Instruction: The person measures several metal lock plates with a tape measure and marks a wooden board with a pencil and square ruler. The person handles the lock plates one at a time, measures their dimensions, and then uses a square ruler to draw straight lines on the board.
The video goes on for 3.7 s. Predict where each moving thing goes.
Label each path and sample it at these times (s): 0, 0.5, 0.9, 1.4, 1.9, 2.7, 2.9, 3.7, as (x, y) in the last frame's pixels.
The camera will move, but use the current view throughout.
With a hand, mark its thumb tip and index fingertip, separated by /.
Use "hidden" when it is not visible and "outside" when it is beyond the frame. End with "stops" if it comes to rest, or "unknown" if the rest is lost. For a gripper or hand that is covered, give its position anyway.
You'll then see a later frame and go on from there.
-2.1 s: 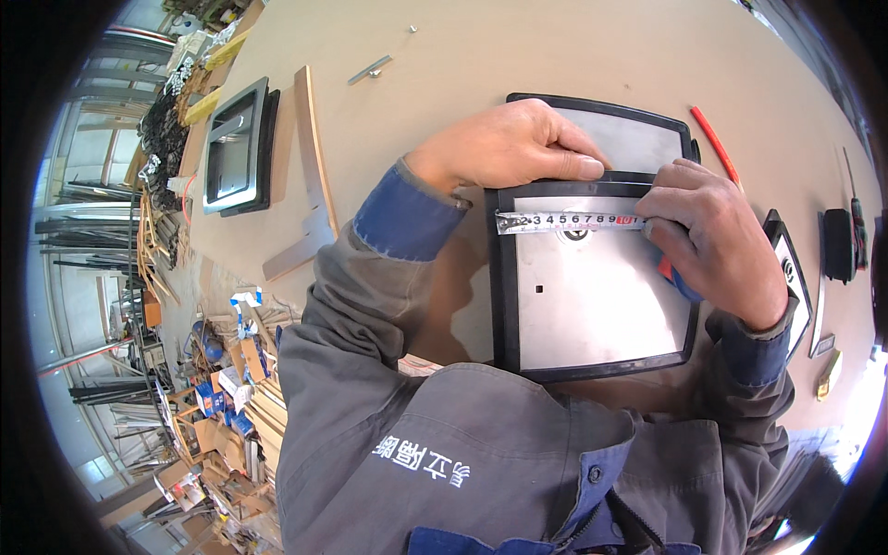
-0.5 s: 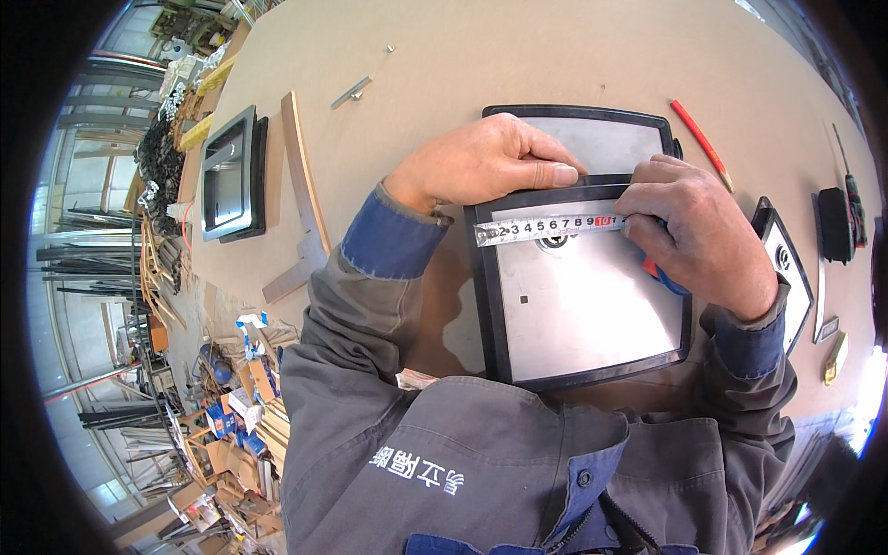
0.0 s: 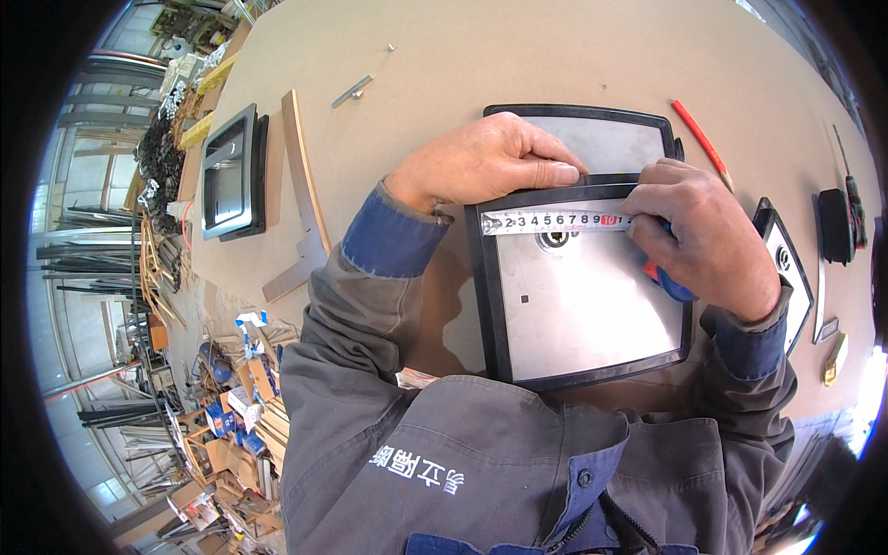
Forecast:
blue and red tape measure: (672, 279) (667, 283) (667, 282) (666, 280) (666, 280) (698, 273) (756, 247) (861, 270)
steel lock plate with keyhole and handle: (580, 284) (580, 285) (580, 285) (581, 284) (581, 284) (581, 285) (591, 280) (537, 162)
right hand: (641, 220)/(629, 210) (638, 225)/(625, 212) (636, 225)/(625, 214) (631, 224)/(619, 211) (632, 221)/(620, 209) (689, 207)/(682, 209) (750, 172)/(742, 182) unknown

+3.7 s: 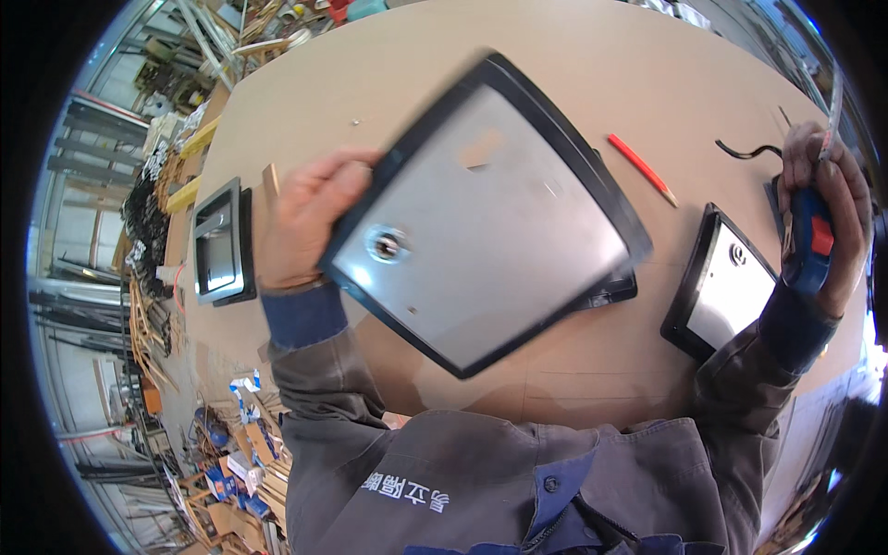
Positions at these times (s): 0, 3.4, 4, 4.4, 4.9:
blue and red tape measure: (809, 239) (836, 238) (848, 247) (860, 259) (856, 341)
steel lock plate with keyhole and handle: (483, 219) (473, 94) stops
left hand: (357, 169)/(379, 158) (542, 294)/(549, 279) (524, 286)/(531, 271) (513, 270)/(517, 257) (572, 254)/(572, 247)
right hand: (821, 160)/(798, 151) (836, 192)/(840, 163) unknown

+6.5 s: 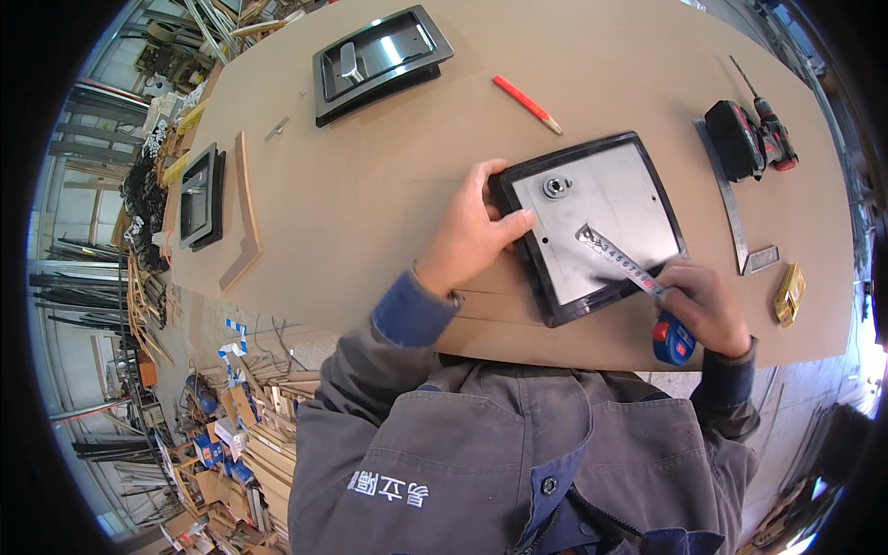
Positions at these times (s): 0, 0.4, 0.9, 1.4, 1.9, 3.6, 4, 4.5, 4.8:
blue and red tape measure: (673, 340) (681, 241) (660, 242) (658, 240) (656, 244) (658, 245) (658, 245) (659, 245) (656, 232)
black-rimmed steel lock plate with round holes: (590, 226) (590, 242) stops
left hand: (531, 214)/(504, 168) (538, 204)/(539, 153) (532, 206)/(531, 156) stops
right hand: (669, 293)/(661, 287) (660, 198)/(654, 192) (636, 196)/(629, 188) (634, 199)/(630, 194) (632, 198)/(629, 195) (636, 199)/(630, 196) (636, 200)/(630, 196) (637, 200)/(630, 195) (643, 188)/(636, 184)

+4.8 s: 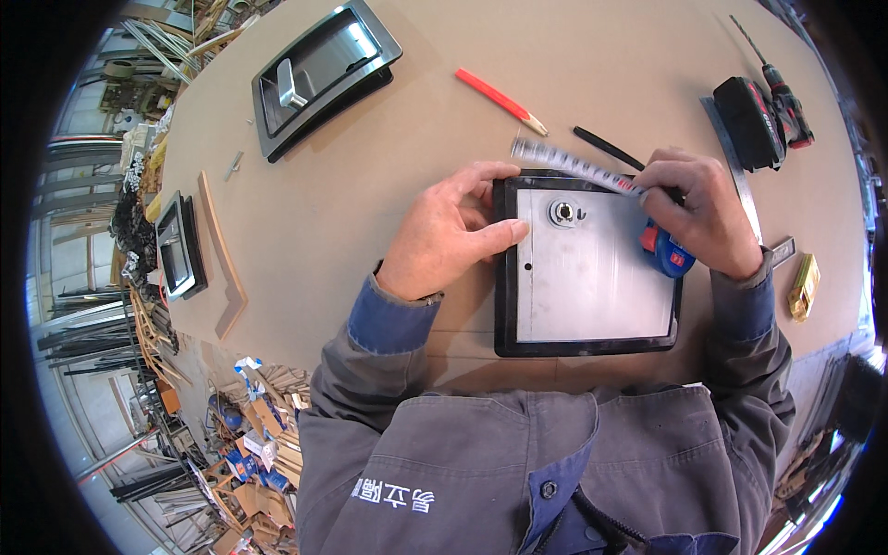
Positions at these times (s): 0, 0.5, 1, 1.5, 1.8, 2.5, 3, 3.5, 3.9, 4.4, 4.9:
blue and red tape measure: (667, 248) (709, 252) (701, 268) (688, 298) (684, 304) (685, 307) (684, 308) (684, 309) (686, 307) (693, 305) (697, 300)
black-rimmed steel lock plate with round holes: (590, 265) (581, 269) (605, 216) (608, 215) (608, 216) (607, 214) (607, 213) (607, 214) (607, 213) (612, 216) (614, 219)
left hand: (521, 231)/(514, 171) (509, 213)/(498, 184) (523, 228)/(500, 244) (529, 234)/(511, 251) (531, 228)/(513, 249) (533, 225)/(517, 246) (534, 224)/(518, 245) (534, 225)/(519, 246) (534, 227)/(520, 247) (541, 242)/(523, 263) (543, 251)/(524, 269)
right hand: (652, 197)/(643, 190) (697, 188)/(688, 187) (688, 208)/(678, 201) (665, 246)/(652, 238) (665, 251)/(653, 244) (669, 258)/(659, 247) (670, 258)/(654, 249) (668, 260)/(656, 250) (670, 259)/(653, 251) (676, 259)/(664, 251) (677, 258)/(666, 246)

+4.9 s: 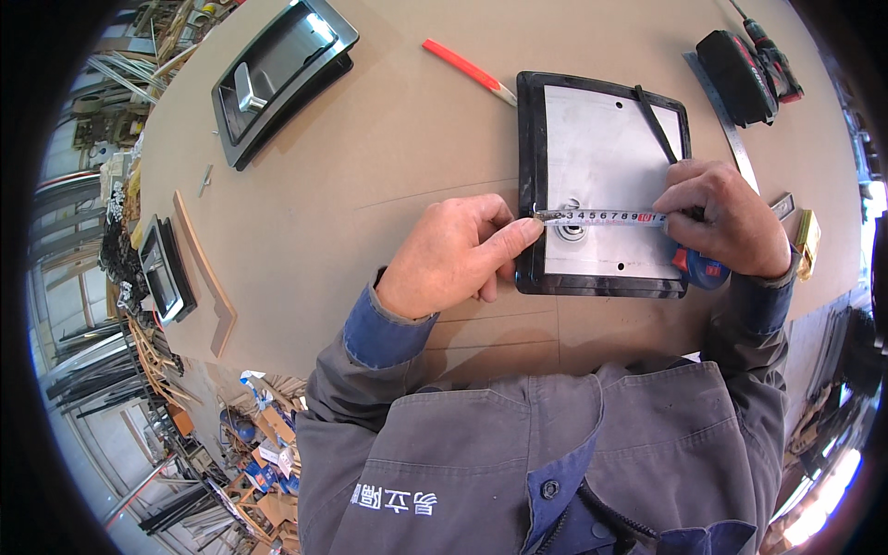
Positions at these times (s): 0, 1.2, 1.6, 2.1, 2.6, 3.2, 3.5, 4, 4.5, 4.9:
blue and red tape measure: (701, 266) (703, 269) (703, 268) (703, 268) (703, 270) (702, 269) (702, 270) (701, 268) (714, 229) (737, 232)
black-rimmed steel lock plate with round holes: (605, 186) (605, 184) (605, 183) (605, 183) (604, 183) (604, 182) (604, 182) (606, 181) (621, 155) (651, 86)
left hand: (532, 227)/(514, 247) (534, 226)/(513, 251) (534, 227)/(514, 251) (536, 226)/(514, 251) (535, 227)/(513, 252) (535, 227)/(513, 252) (535, 227)/(513, 252) (535, 233)/(517, 248) (573, 224)/(544, 221) (379, 85)/(354, 61)
right hand: (676, 223)/(662, 211) (676, 222)/(660, 213) (678, 223)/(659, 212) (677, 221)/(660, 212) (681, 226)/(660, 215) (679, 221)/(660, 213) (677, 221)/(659, 212) (678, 222)/(664, 213) (707, 178)/(700, 173) (735, 177)/(729, 187)

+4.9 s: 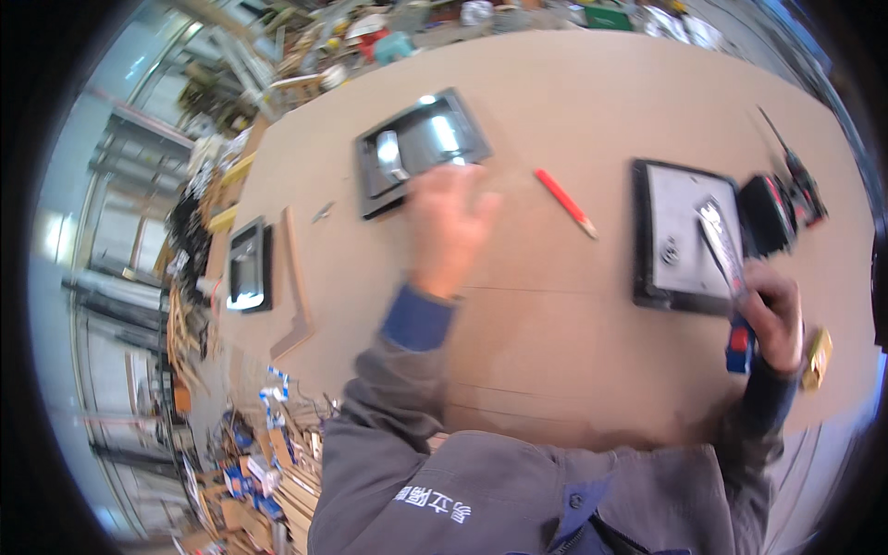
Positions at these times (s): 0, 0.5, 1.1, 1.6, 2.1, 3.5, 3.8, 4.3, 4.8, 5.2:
blue and red tape measure: (741, 343) (747, 332) (755, 358) (692, 388) (683, 391) stops
steel lock plate with keyhole and handle: (420, 147) (415, 131) (534, 292) (614, 314) (610, 312) stops
left hand: (494, 197)/(480, 172) (411, 171)/(393, 155) (390, 268)/(434, 252) (540, 279)/(584, 284) (535, 272)/(582, 287) stops
right hand: (744, 298)/(738, 307) (749, 281)/(741, 285) (755, 317)/(747, 310) (677, 350)/(671, 343) (668, 347)/(659, 339) stops

